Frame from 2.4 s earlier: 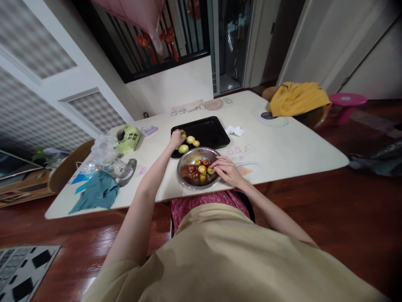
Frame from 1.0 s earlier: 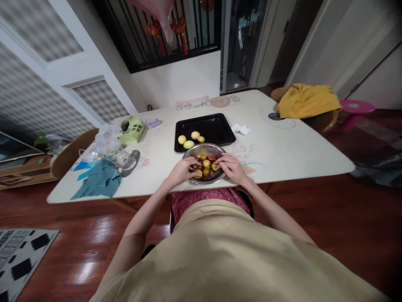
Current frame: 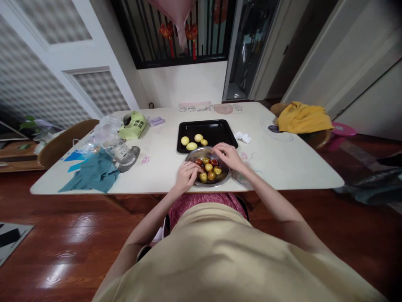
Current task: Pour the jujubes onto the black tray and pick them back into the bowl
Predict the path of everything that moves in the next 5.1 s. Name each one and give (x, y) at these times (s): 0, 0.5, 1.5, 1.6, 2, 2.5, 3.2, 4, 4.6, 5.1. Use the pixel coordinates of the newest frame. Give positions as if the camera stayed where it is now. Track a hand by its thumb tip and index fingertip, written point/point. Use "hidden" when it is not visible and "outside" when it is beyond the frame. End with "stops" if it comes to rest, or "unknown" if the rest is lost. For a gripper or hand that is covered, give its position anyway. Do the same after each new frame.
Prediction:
oval yellow lemon: (192, 146) (191, 146) (206, 157) (205, 158) (203, 160) (206, 161) stops
round yellow lemon: (185, 141) (185, 141) (185, 141) (185, 141) (185, 141) (185, 141) (185, 141) (186, 142) (211, 151) (214, 161)
left hand: (198, 169)/(204, 174) (198, 169)/(204, 174) (197, 169)/(205, 174) (197, 169)/(204, 174) (197, 170)/(204, 174) (188, 166)/(198, 171) (189, 143)/(187, 135) (189, 146)/(186, 139) (214, 158)/(210, 146) (218, 169)/(215, 157)
right hand: (214, 149)/(212, 156) (189, 148)/(189, 142) (204, 160)/(204, 155) (202, 162)/(202, 156) (200, 163)/(200, 158) (220, 167)/(215, 165) (223, 169)/(215, 169) (222, 169)/(214, 170) (223, 168)/(214, 168) (226, 165)/(219, 164)

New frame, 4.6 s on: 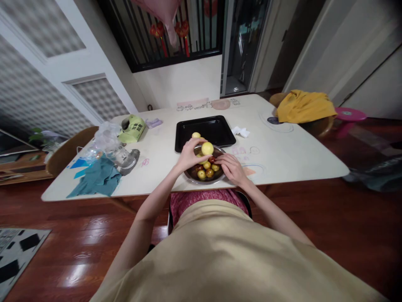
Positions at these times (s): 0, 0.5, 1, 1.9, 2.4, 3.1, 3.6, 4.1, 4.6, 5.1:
round yellow lemon: (207, 148) (212, 158) stops
round yellow lemon: (196, 136) (196, 136) (196, 136) (197, 137) (201, 143) (207, 168) stops
left hand: (211, 155)/(207, 144) (216, 166)/(213, 155) (214, 159)/(213, 154) (197, 142)/(201, 136) (206, 149)/(203, 139) (210, 176)/(211, 162) (191, 163)/(193, 155) (189, 161)/(193, 156) stops
right hand: (221, 165)/(213, 165) (223, 162)/(217, 161) (223, 162)/(216, 159) (223, 162)/(216, 159) (224, 161)/(216, 159) (224, 161)/(216, 159) (224, 161)/(216, 160) (224, 161)/(216, 159) (227, 158)/(219, 156) (227, 158)/(219, 156)

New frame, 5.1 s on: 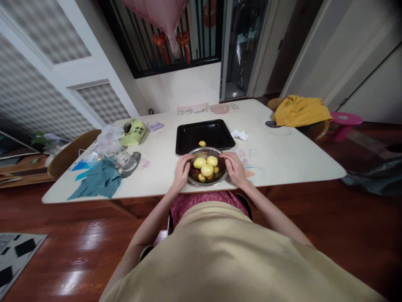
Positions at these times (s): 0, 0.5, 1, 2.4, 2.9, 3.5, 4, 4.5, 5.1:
stainless steel bowl: (207, 167) (207, 167) (207, 167) (207, 167) (207, 167) (207, 167) (207, 167) (205, 167) (211, 145)
round yellow lemon: (212, 161) (212, 161) (212, 161) (212, 161) (212, 161) (212, 160) (196, 143) (175, 155) (173, 147)
round yellow lemon: (207, 170) (207, 170) (207, 170) (207, 170) (207, 170) (209, 170) (193, 153) (175, 160) (172, 152)
left hand: (189, 163)/(194, 159) (189, 163)/(195, 159) (189, 163)/(196, 160) (191, 164)/(196, 160) (211, 178)/(211, 155) (211, 176)/(219, 163) (200, 157)/(202, 144) (179, 163)/(178, 152) (178, 153)/(175, 143)
right hand: (226, 160)/(219, 159) (227, 160)/(218, 160) (227, 160)/(218, 160) (226, 160)/(218, 164) (226, 160)/(218, 165) (226, 160)/(218, 167) (226, 160)/(218, 163) (220, 165)/(219, 164) (229, 144)/(228, 145)

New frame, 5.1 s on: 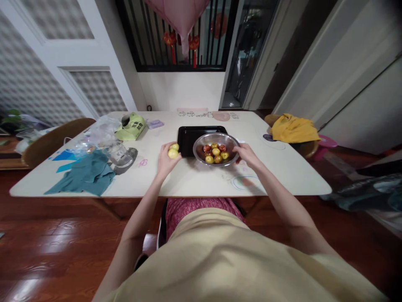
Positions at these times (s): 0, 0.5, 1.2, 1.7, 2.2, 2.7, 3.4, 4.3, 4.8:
stainless steel bowl: (216, 150) (219, 132) (218, 132) (228, 126) (209, 176) stops
round yellow lemon: (175, 147) (185, 146) (197, 145) stops
round yellow lemon: (173, 153) (194, 146) (190, 148) (187, 149) stops
mottled yellow-brown jujube: hidden hidden hidden hidden (210, 144) (210, 144) (212, 151) (207, 173) (207, 173)
left hand: (179, 154)/(177, 144) (196, 151)/(197, 141) (200, 151)/(196, 139) (193, 157)/(190, 143) (182, 157)/(186, 151) (187, 163)/(195, 162) (186, 164)/(195, 163) (186, 164)/(194, 164) (186, 164)/(195, 166)
right hand: (231, 151)/(229, 152) (232, 131)/(229, 134) (227, 125)/(226, 123) (237, 122)/(236, 117) (218, 165)/(216, 165) (211, 143)/(208, 140) (212, 157)/(207, 149) (216, 145)/(212, 140) (215, 148)/(213, 143)

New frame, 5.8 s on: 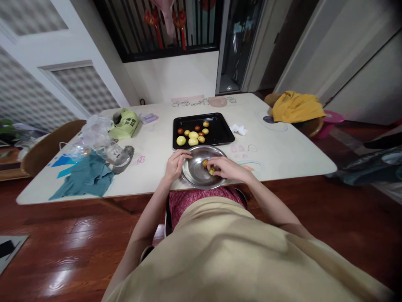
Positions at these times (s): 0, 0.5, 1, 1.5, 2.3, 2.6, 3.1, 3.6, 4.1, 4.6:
mottled yellow-brown jujube: (187, 133) (187, 133) (186, 132) (185, 129) (198, 160) stops
yellow jujube with brown patches: (201, 139) (201, 139) (201, 139) (201, 139) (201, 139) (201, 139) (201, 139) (201, 139) (204, 138) (199, 170)
left hand: (182, 158)/(192, 159) (179, 149)/(186, 150) (185, 134)/(189, 132) (186, 132)/(188, 129) (197, 164)/(203, 160) (198, 166)/(203, 161) (190, 163)/(195, 163) (189, 164)/(196, 165) (189, 163)/(196, 166) (185, 163)/(191, 164)
right hand: (214, 173)/(210, 174) (214, 168)/(214, 171) (220, 164)/(216, 174) (222, 164)/(216, 174) (222, 163)/(217, 173) (223, 163)/(217, 173) (223, 156)/(216, 164) (201, 140)/(199, 138) (204, 142)/(203, 138) (201, 173)/(194, 169)

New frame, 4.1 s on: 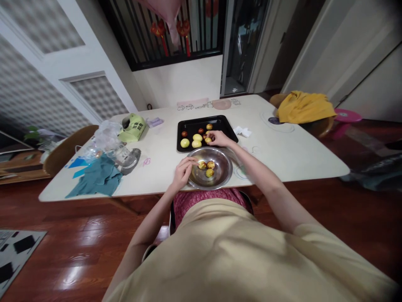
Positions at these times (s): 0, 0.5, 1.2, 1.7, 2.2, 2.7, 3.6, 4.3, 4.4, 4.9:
yellow jujube with brown patches: (208, 140) (202, 171) stops
red-brown jujube: (185, 133) (185, 133) (185, 133) (185, 133) (185, 133) (202, 166) (208, 179) stops
dark red jujube: (205, 137) (205, 137) (205, 137) (205, 137) (205, 137) (205, 137) (205, 137) (206, 138) (206, 138) (207, 150)
left hand: (192, 165)/(199, 168) (188, 165)/(194, 166) (186, 161)/(190, 162) (180, 134)/(187, 131) (184, 136)/(187, 133) (205, 173)/(205, 164) (205, 174)/(207, 171) (195, 166)/(202, 170) (195, 166)/(202, 170) (191, 166)/(199, 168)
right hand: (208, 144)/(207, 140) (204, 175)/(197, 171) (212, 163)/(210, 163) (224, 164)/(218, 166) (225, 164)/(219, 169) (226, 163)/(220, 170) (230, 160)/(222, 166) (205, 142)/(201, 137) (205, 142)/(201, 138) (206, 155)/(202, 149)

